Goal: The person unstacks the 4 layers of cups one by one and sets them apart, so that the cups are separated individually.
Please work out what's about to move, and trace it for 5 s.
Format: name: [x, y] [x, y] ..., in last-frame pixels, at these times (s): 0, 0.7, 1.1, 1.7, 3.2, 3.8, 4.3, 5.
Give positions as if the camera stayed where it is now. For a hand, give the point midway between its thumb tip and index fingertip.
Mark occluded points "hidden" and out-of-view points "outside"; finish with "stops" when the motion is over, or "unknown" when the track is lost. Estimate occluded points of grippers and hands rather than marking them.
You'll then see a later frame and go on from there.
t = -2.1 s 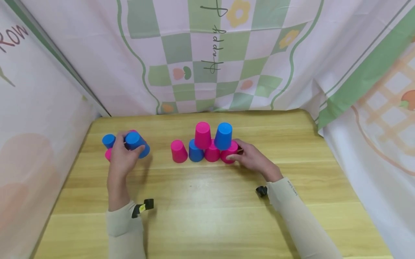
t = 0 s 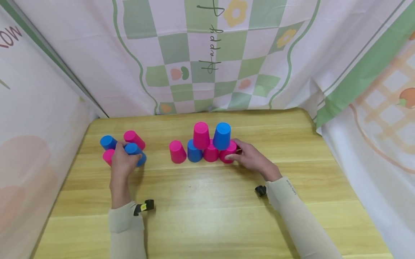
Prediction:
left hand: [142, 150] [142, 150] [142, 151] [141, 149] [157, 135] [181, 137] [196, 135] [209, 133]

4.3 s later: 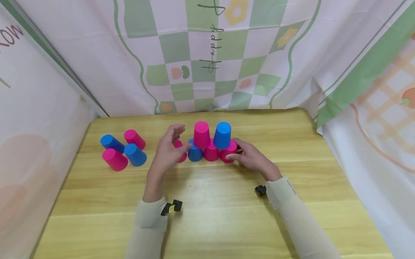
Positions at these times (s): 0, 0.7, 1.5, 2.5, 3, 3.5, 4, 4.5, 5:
pink plastic cup: [202, 135] [202, 134] [203, 134] [189, 131] [175, 127] [163, 128] [157, 129] [157, 131] [157, 134]
left hand: [197, 134] [210, 132] [214, 133] [198, 129] [185, 126] [173, 125] [167, 126] [166, 126] [167, 130]

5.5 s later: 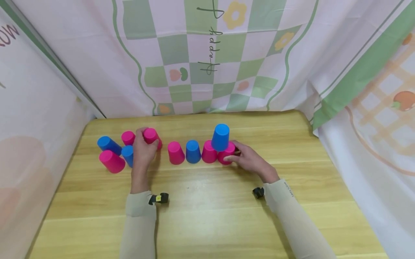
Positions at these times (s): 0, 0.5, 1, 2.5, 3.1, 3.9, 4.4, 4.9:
left hand: [161, 135] [160, 137] [159, 137] [164, 127] [182, 126] [202, 128] [216, 130] [224, 133]

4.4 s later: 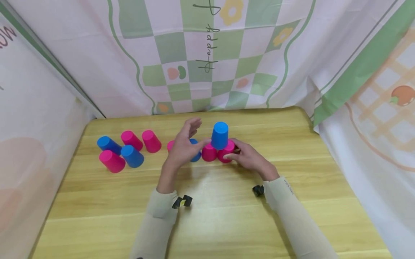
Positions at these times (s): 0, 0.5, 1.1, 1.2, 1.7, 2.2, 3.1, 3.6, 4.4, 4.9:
blue plastic cup: [220, 135] [220, 135] [220, 135] [220, 134] [220, 134] [219, 134] [210, 133] [202, 134] [176, 132] [158, 132]
left hand: [214, 129] [223, 131] [229, 132] [230, 132] [232, 132] [230, 133] [221, 131] [212, 131] [186, 128] [167, 128]

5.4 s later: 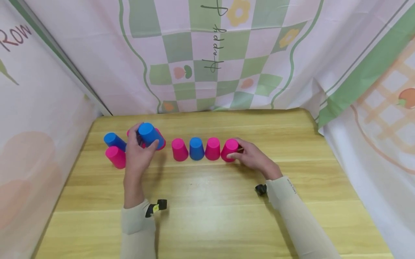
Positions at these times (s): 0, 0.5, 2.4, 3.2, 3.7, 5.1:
blue plastic cup: [150, 135] [151, 142] [157, 152] [154, 149] stops
left hand: [159, 133] [160, 138] [164, 145] [169, 132] [190, 138] [190, 147]

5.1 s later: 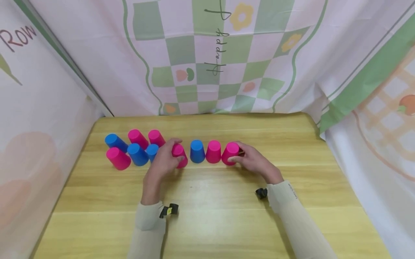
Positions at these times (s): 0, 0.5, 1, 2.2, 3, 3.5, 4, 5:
pink plastic cup: [180, 155] [176, 161] [166, 167] [121, 177] [115, 176] [115, 176] [115, 176] [104, 172]
left hand: [191, 149] [186, 157] [176, 162] [129, 173] [122, 172] [123, 171] [123, 168] [147, 145]

